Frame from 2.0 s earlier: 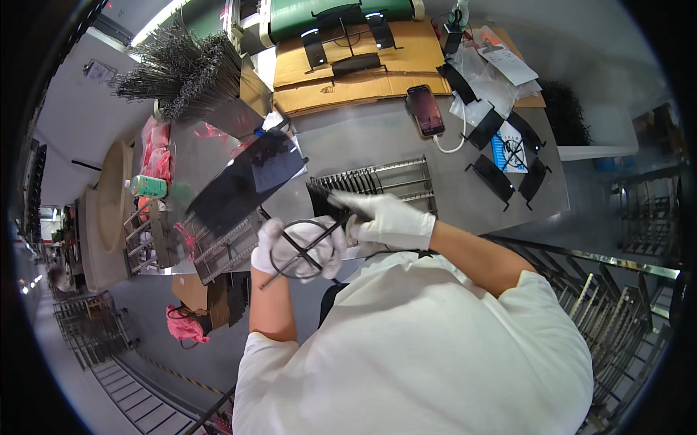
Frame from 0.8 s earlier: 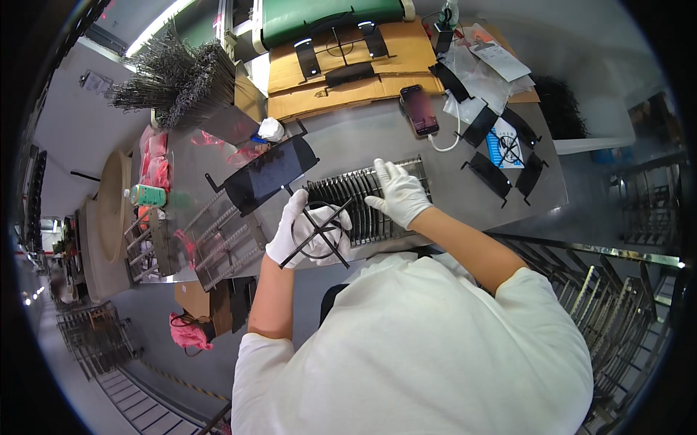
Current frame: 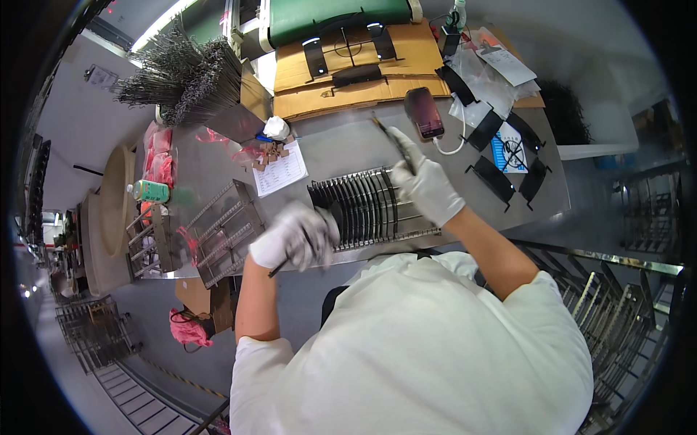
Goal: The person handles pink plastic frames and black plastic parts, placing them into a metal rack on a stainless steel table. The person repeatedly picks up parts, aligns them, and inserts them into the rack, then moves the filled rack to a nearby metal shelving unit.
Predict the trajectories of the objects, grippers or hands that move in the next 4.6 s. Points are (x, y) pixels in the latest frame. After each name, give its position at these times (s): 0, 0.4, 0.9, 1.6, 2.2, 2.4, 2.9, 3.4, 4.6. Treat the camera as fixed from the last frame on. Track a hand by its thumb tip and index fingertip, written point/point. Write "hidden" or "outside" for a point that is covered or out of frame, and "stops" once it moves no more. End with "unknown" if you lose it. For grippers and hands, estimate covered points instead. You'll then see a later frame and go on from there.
black plastic cross-and-ring sprue: (347, 46) (347, 46) (347, 46) (347, 46) (347, 46) (347, 46) (321, 76) (347, 145) (293, 181)
dark curved plastic lens: (399, 149) (396, 174) (394, 196) (394, 201) hidden hidden hidden hidden hidden
dark curved plastic lens: (356, 75) (356, 75) (356, 75) (356, 75) (356, 75) (356, 74) (340, 122) (385, 157) (402, 195)
dark curved plastic lens: (382, 42) (382, 42) (382, 42) (382, 42) (382, 42) (382, 42) (347, 68) (345, 67) (321, 124)
dark curved plastic lens: (340, 22) (340, 22) (340, 22) (340, 22) (340, 22) (326, 30) (285, 61) (249, 119) (227, 119)
dark curved plastic lens: (315, 59) (315, 59) (315, 59) (315, 59) (315, 59) (315, 59) (269, 102) (337, 247) (236, 246)
left hand: (293, 205)/(311, 222) (450, 115)/(431, 41) (362, 146)/(366, 131) (361, 169)/(361, 156) (406, 215)/(389, 175) (409, 216)/(394, 176) (399, 205)/(382, 168) (349, 142)/(348, 115) (308, 190)/(287, 138)
right hand: (397, 172)/(393, 140) (401, 186)/(396, 197) (384, 207)/(398, 186) (383, 226)/(399, 192) (381, 136)/(379, 118) (357, 95)/(358, 69) (365, 136)/(340, 114) (385, 189)/(386, 150) (389, 193)/(406, 152)

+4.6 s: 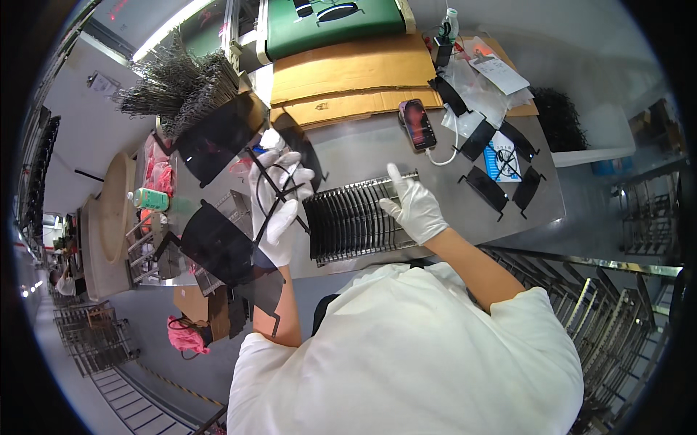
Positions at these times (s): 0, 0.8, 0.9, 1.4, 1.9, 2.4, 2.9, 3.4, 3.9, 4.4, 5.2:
black plastic cross-and-ring sprue: (281, 195) (275, 218) (277, 219) (279, 220) (290, 215) (286, 218) (297, 220) (270, 246) (288, 242) (313, 234) (183, 171)
dark curved plastic lens: (298, 145) (395, 198) (399, 199) (397, 198) (397, 206) (397, 208) hidden hidden hidden hidden hidden
dark curved plastic lens: (219, 137) (246, 140) (246, 141) (250, 141) (271, 139) (265, 144) (304, 145) (391, 163) (406, 197) (405, 207) hidden
dark curved plastic lens: (229, 256) (198, 248) (199, 250) (200, 251) (212, 234) (210, 239) (218, 218) (207, 192) (224, 193) (259, 179) (423, 188)
left hand: (295, 204)/(276, 153) (256, 221)/(280, 175) (256, 223)/(280, 176) (259, 223)/(282, 175) (270, 207)/(301, 173) (263, 210)/(298, 177) (258, 201)/(318, 191) (223, 223)/(301, 234) (247, 213)/(320, 232) (286, 190)/(344, 229) (157, 227)/(173, 140)
right hand: (379, 205)/(395, 164) (388, 205)/(393, 201) (391, 205)/(394, 202) (388, 203)/(395, 202) (376, 207)/(401, 176) (384, 198)/(398, 165) (366, 206)/(376, 157) (394, 193)/(391, 176) (402, 205)/(400, 205) (390, 208)/(407, 175) (426, 196)/(418, 194)

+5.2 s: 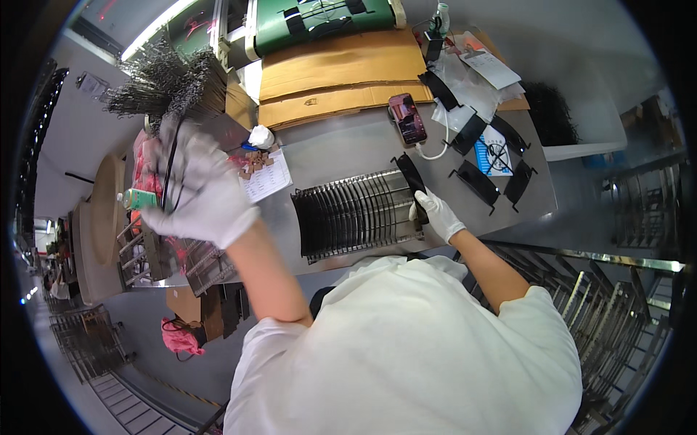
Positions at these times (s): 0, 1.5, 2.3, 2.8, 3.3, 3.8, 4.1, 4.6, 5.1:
black plastic cross-and-ring sprue: (497, 156) (431, 147) (258, 178) (266, 185) (293, 193) (320, 227) (254, 213) (285, 212) (311, 253)
dark curved plastic lens: (477, 183) (430, 194) (406, 170) (408, 187) (408, 198) hidden hidden hidden hidden
dark curved plastic lens: (517, 183) hidden (296, 110) (301, 119) (324, 136) (376, 180) (415, 189) (413, 198) hidden
dark curved plastic lens: (509, 135) hidden (183, 132) (195, 135) (221, 135) (314, 140) (237, 125) (272, 125) (334, 215)
dark curved plastic lens: (468, 134) (405, 120) (210, 258) (217, 265) (230, 259) (221, 240) (175, 234) (201, 226) (262, 176)
left hand: (147, 226)/(162, 138) (396, 187)/(373, 143) (268, 199)/(246, 137) (276, 203)/(247, 140) (311, 214)/(287, 146) (304, 248)/(335, 199) (221, 216)/(260, 165) (260, 208)/(300, 170) (280, 224)/(344, 259)
right hand: (417, 191)/(409, 189) (435, 214)/(432, 177) (412, 188)/(407, 170) (409, 199)/(404, 202) (391, 196)/(407, 152) (388, 201)/(377, 164) (414, 188)/(407, 177) (396, 197)/(414, 177) (367, 245)/(340, 208)

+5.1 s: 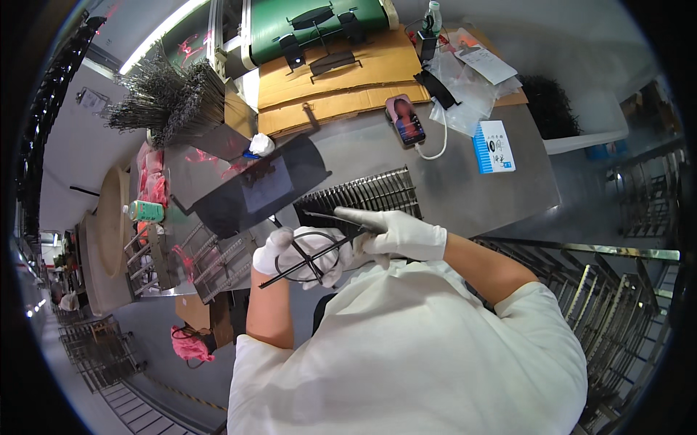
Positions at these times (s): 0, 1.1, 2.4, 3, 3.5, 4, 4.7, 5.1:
black plastic cross-and-ring sprue: (309, 259) (343, 264) hidden hidden hidden hidden hidden hidden
dark curved plastic lens: (259, 186) (341, 195) (415, 198) hidden hidden hidden hidden hidden
thin metal rod: hidden hidden hidden (143, 80) (130, 236) (274, 283) (304, 263) (325, 253)
left hand: (279, 232)/(345, 263) (357, 223)/(364, 271) (159, 70)/(144, 73) (152, 71)/(144, 75) (109, 239)/(117, 230) (274, 276)/(277, 273) (285, 265)/(293, 262) (306, 263)/(310, 258)
right hand: (368, 248)/(341, 212) (368, 209)/(355, 159) (407, 200)/(423, 173) (417, 187)/(427, 161) (427, 235)/(426, 218) (421, 169)/(412, 143) (334, 257)/(308, 242) (369, 223)/(342, 205)

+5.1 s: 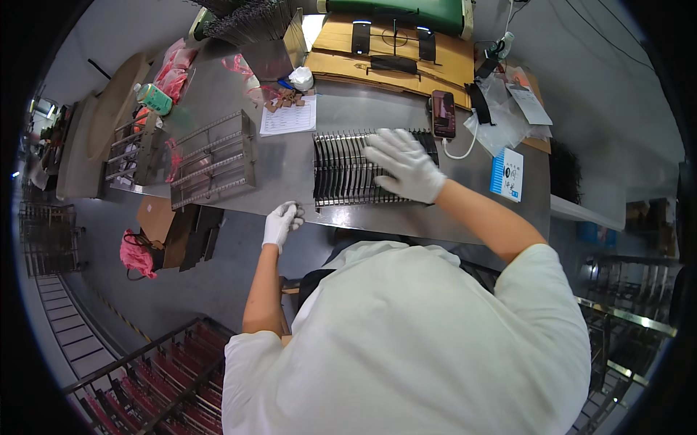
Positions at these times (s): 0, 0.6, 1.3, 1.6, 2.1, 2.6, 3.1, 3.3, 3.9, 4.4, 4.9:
slotted metal rack: (376, 169) (373, 168) (369, 164) (368, 159) (368, 159) (358, 183) (353, 198) (357, 201) (360, 198) (361, 199) (361, 204)
thin metal rod: (316, 204) (360, 204) hidden hidden hidden hidden hidden hidden hidden hidden hidden
thin metal rod: hidden hidden hidden outside outside (221, 184) (261, 224) (267, 222) (289, 213) (283, 215) (299, 200)
left hand: (293, 207)/(298, 204) (318, 212)/(305, 214) (252, 85)/(246, 79) outside outside (168, 182)/(174, 182) (252, 221)/(254, 221) (257, 221)/(259, 222) (260, 221)/(263, 223) (245, 221)/(256, 217) (258, 217)/(265, 214)
right hand: (381, 184)/(367, 154) (419, 200)/(404, 176) (420, 194)/(403, 167) (347, 163)/(328, 141) (327, 169)/(311, 145) (321, 206)/(298, 188) (325, 203)/(296, 183) (330, 218)/(301, 205) (325, 222)/(298, 208) (323, 221)/(296, 207) (356, 165)/(346, 140)

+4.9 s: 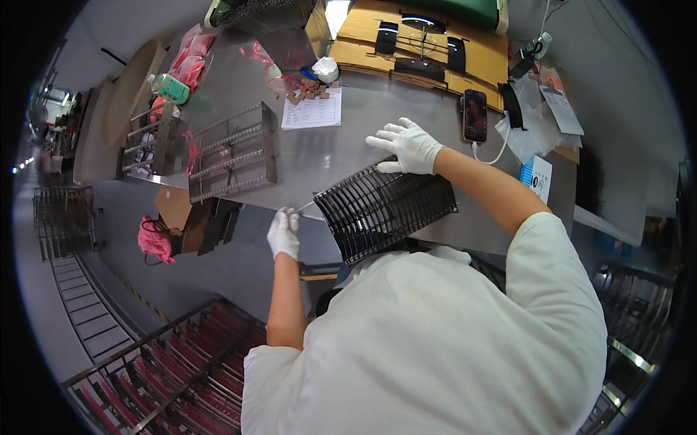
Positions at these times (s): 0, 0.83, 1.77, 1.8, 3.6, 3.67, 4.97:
slotted metal rack: (384, 207) (384, 204) (393, 176) (396, 175) (394, 160) (395, 160) (194, 206)
left hand: (279, 212)/(285, 208) (325, 209)/(321, 195) (325, 105)/(325, 97) (326, 105)/(326, 97) (373, 156)/(374, 148) (372, 156)/(374, 147) (225, 265)/(196, 237)
right hand: (381, 167)/(371, 139) (381, 153)/(392, 151) (413, 182)/(414, 181) (415, 182)/(416, 182) (385, 198)/(387, 199) (384, 197)/(386, 197) (240, 190)/(209, 140)

